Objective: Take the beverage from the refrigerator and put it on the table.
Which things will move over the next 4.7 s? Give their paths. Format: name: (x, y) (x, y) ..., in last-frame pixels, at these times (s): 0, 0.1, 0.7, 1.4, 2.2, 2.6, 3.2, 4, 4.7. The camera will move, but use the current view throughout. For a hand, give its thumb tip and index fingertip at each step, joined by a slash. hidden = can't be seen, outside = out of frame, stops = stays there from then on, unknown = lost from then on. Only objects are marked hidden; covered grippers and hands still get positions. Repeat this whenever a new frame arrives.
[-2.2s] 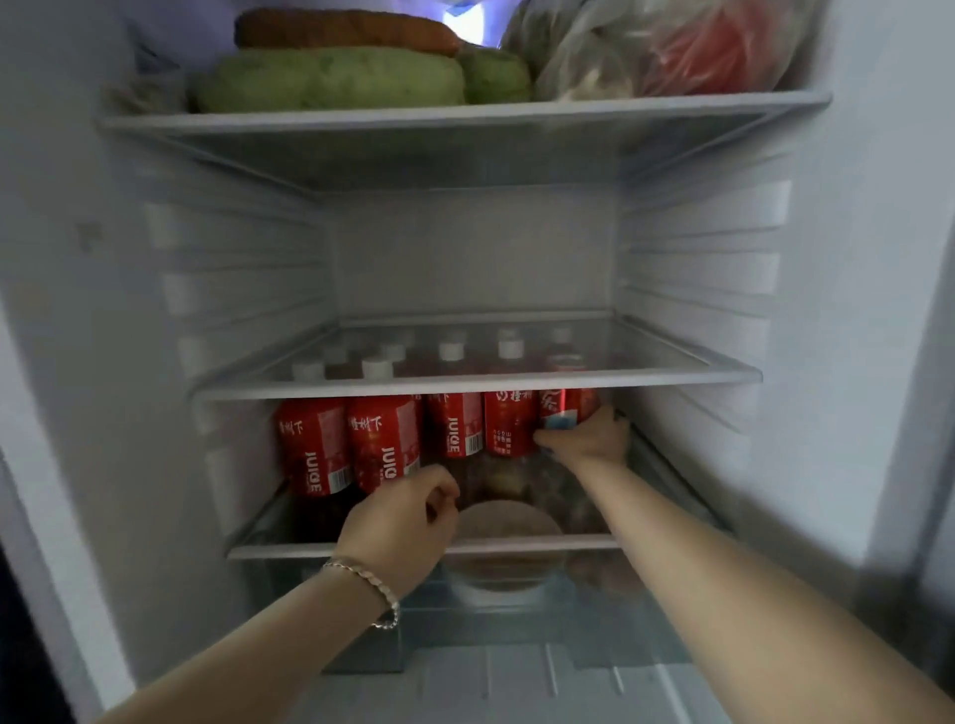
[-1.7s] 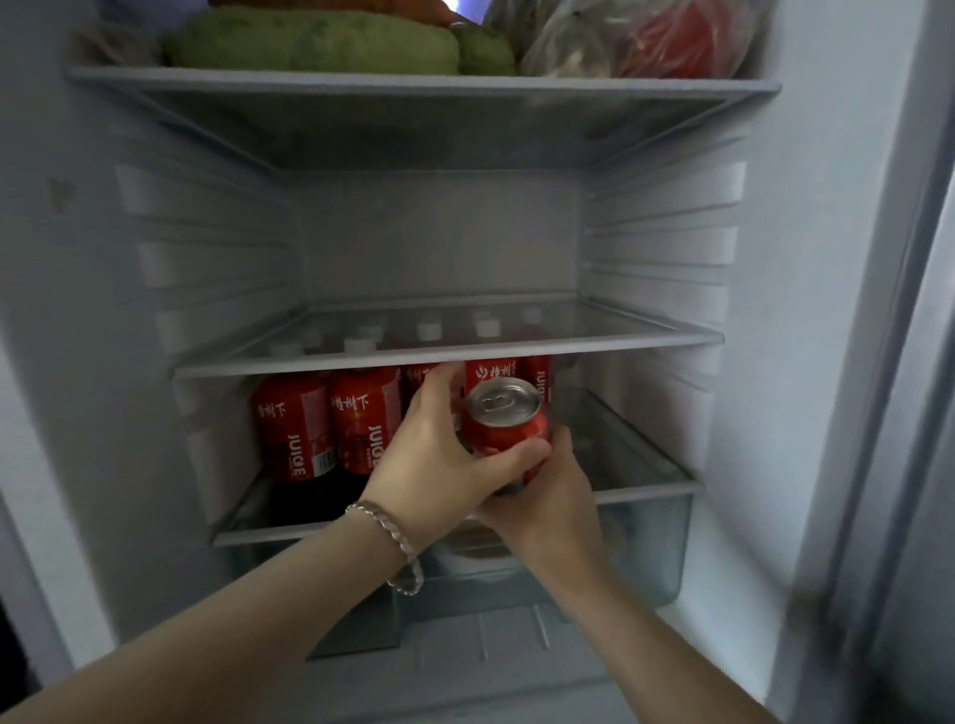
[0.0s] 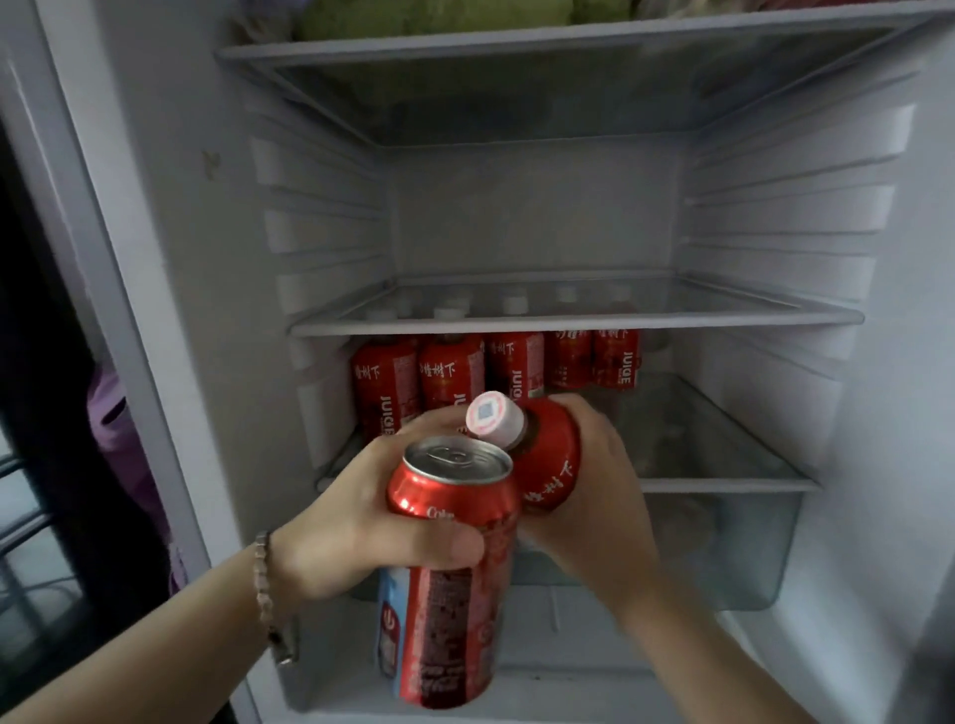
red Coca-Cola can: (451, 575) (432, 578) (355, 557) (295, 529) (313, 521) outside hidden hidden hidden
red juice bottle with white cap: (452, 373) (452, 373) (452, 373) (484, 416) (498, 445) (411, 671) hidden hidden hidden
left hand: (493, 570)/(499, 442) (484, 547)/(495, 447) (412, 525)/(441, 457) (369, 483)/(391, 434) (411, 464)/(409, 424) outside/(282, 705) unknown
right hand: (482, 506)/(523, 409) (465, 511)/(505, 415) (401, 510)/(414, 398) (428, 416)/(480, 351) (447, 398)/(478, 386) (313, 620)/(380, 583) unknown

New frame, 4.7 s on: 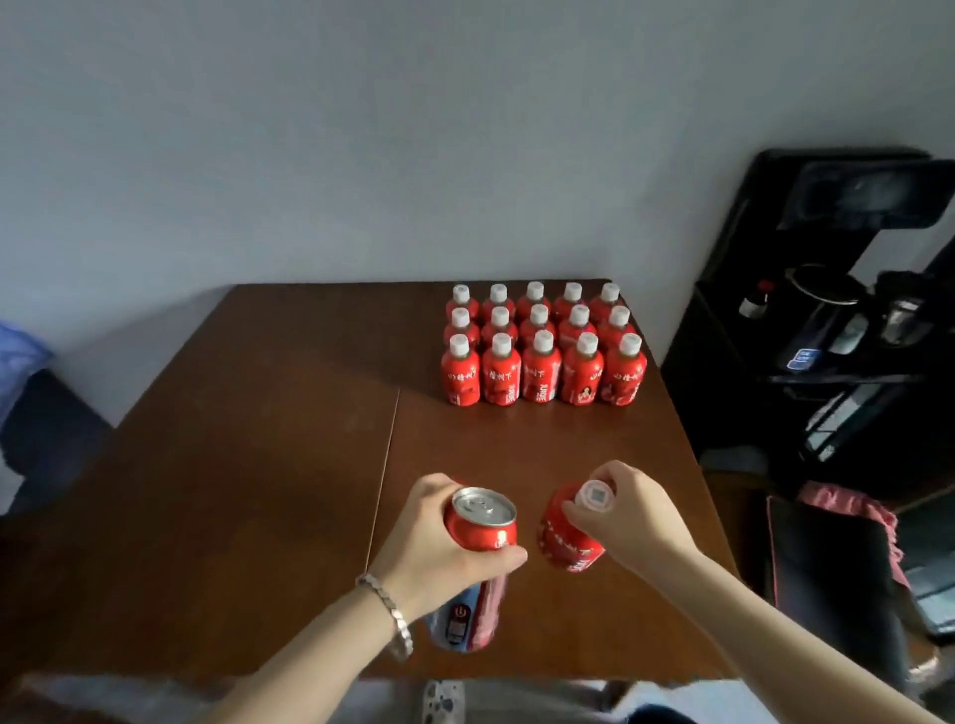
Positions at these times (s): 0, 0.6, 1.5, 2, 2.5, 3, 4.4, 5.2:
red Coca-Cola can: (475, 570) (462, 425) (481, 421) (552, 395) (544, 395) (544, 395) hidden hidden
red juice bottle with white cap: hidden (453, 381) (459, 385) (458, 404) (458, 398) (456, 397) hidden hidden
red juice bottle with white cap: (576, 528) (509, 412) (501, 403) (501, 403) (501, 403) (501, 403) hidden hidden
left hand: (521, 550)/(487, 500) (491, 418)/(477, 393) (486, 442)/(484, 386) (481, 399)/(448, 386) (475, 392)/(443, 383) (472, 406)/(449, 414) unknown
right hand: (557, 495)/(579, 485) (493, 386)/(508, 379) (459, 412)/(478, 399) (529, 384)/(557, 379) (558, 388)/(520, 426) (522, 422)/(510, 436) unknown

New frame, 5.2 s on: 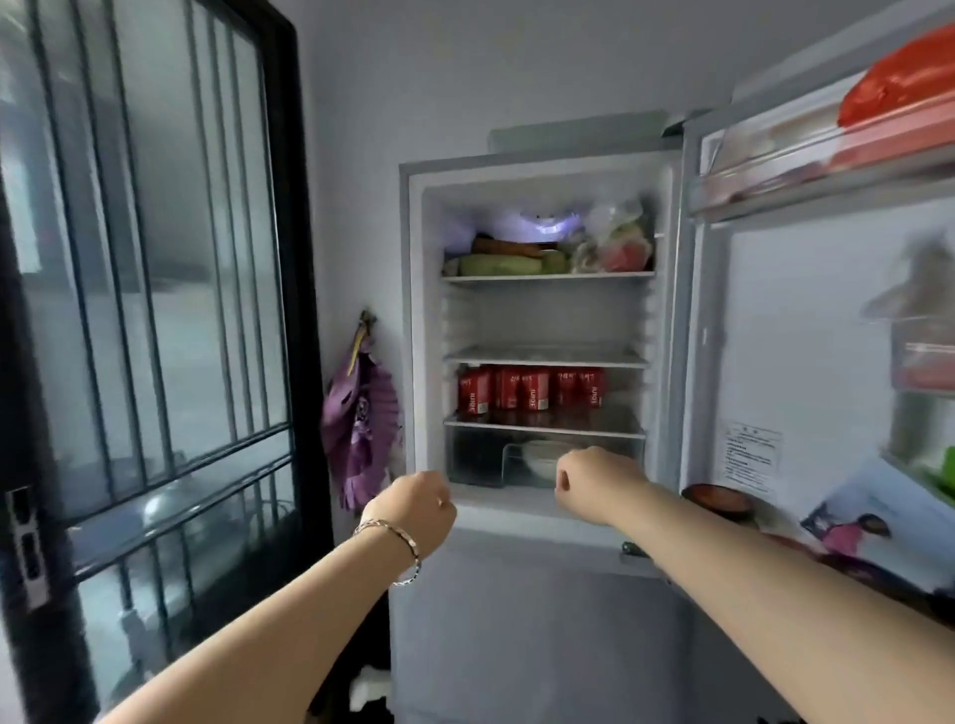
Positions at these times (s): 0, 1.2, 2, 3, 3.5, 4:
red juice bottle with white cap: (473, 393) (471, 392) (484, 396) (464, 413) (447, 426) (446, 419)
red juice bottle with white cap: (536, 388) (536, 388) (535, 384) (505, 404) (483, 415) (481, 407)
left hand: (441, 502)/(448, 504) (460, 404)/(464, 398) (495, 371)/(486, 377) (494, 402)/(483, 389) (486, 395)/(467, 406) (486, 389)/(467, 396)
right hand: (563, 490)/(570, 505) (454, 403)/(480, 390) (517, 397)/(552, 385) (496, 428)/(509, 388) (484, 406)/(484, 401) (492, 389)/(518, 377)

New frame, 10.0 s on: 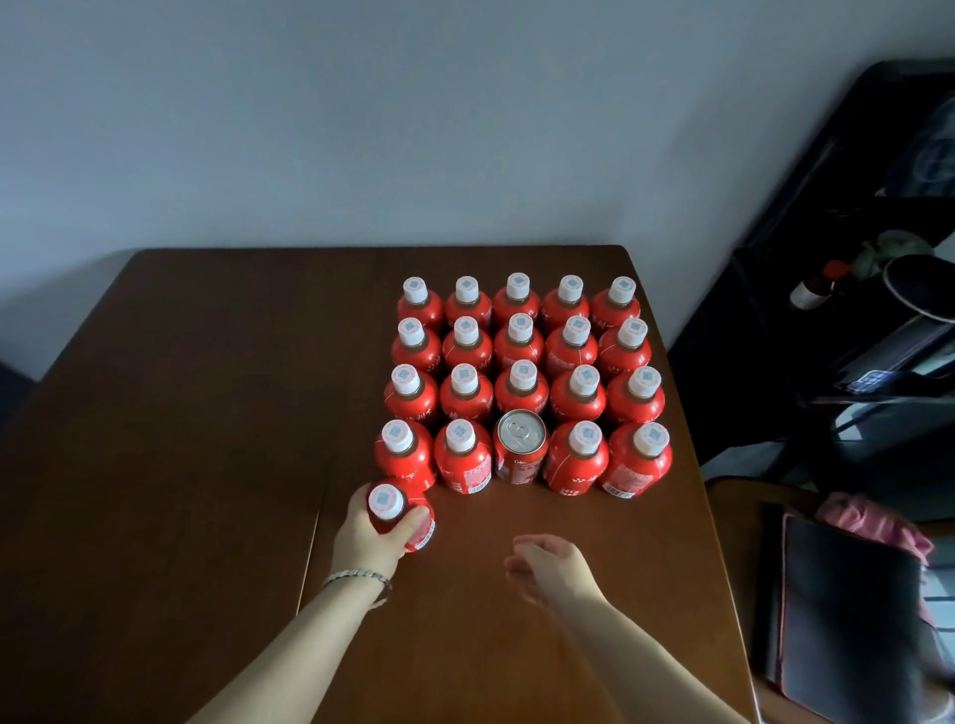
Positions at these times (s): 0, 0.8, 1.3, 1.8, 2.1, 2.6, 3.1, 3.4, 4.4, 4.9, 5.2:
red juice bottle with white cap: (400, 517) (349, 568) hidden hidden hidden hidden hidden hidden hidden hidden hidden
left hand: (430, 512)/(382, 489) outside unknown
right hand: (519, 553)/(510, 547) outside unknown

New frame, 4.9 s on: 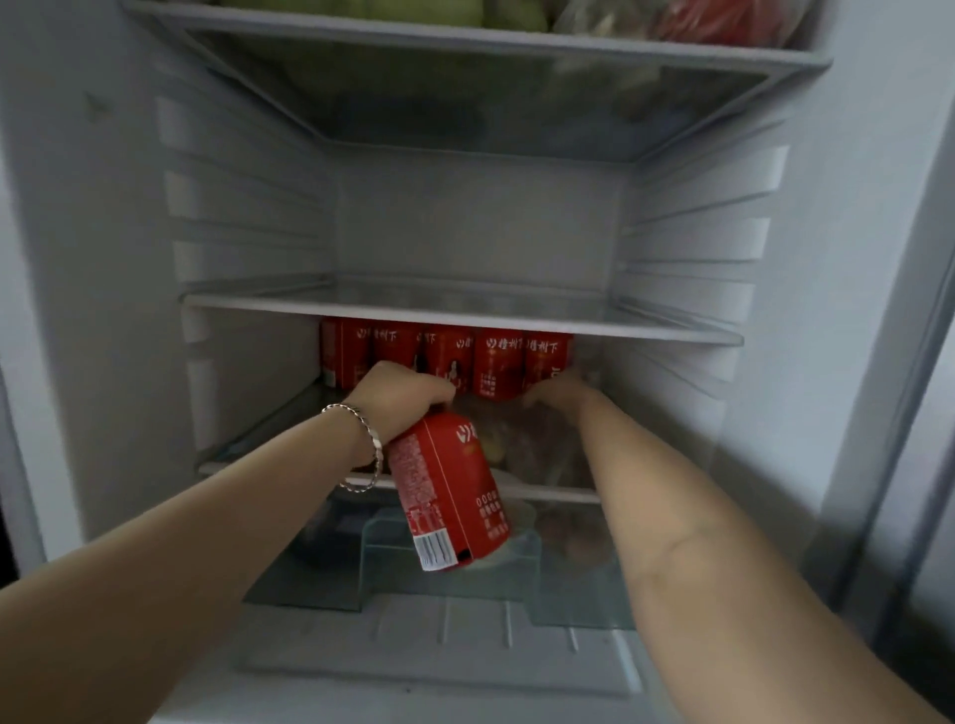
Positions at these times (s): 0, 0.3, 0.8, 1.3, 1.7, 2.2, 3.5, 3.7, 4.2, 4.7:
red juice bottle with white cap: (448, 487) (446, 478) (391, 524) (253, 592) (211, 563) (253, 520) (211, 596) (239, 597) (217, 634) hidden
red juice bottle with white cap: (548, 360) (548, 369) (493, 412) (406, 449) (355, 471) (391, 452) (368, 501) (390, 500) (369, 527) outside
red juice bottle with white cap: (498, 363) (498, 363) (498, 363) (498, 363) (498, 363) (499, 363) (483, 429) (486, 429) (497, 456) outside
left hand: (447, 405)/(437, 410) (450, 401)/(444, 406) (443, 432)/(402, 440) (404, 464)/(379, 380) (370, 404)/(302, 425) (393, 367)/(320, 394) (409, 420)/(339, 424) (425, 421)/(352, 426) (406, 448)/(335, 448) outside
right hand: (508, 412)/(561, 374) (496, 386)/(537, 371) (433, 454)/(482, 408) (384, 514)/(425, 396) (352, 557)/(356, 432) (456, 391)/(520, 361) (457, 343)/(495, 363) (469, 352)/(495, 378) (474, 368)/(503, 378) outside

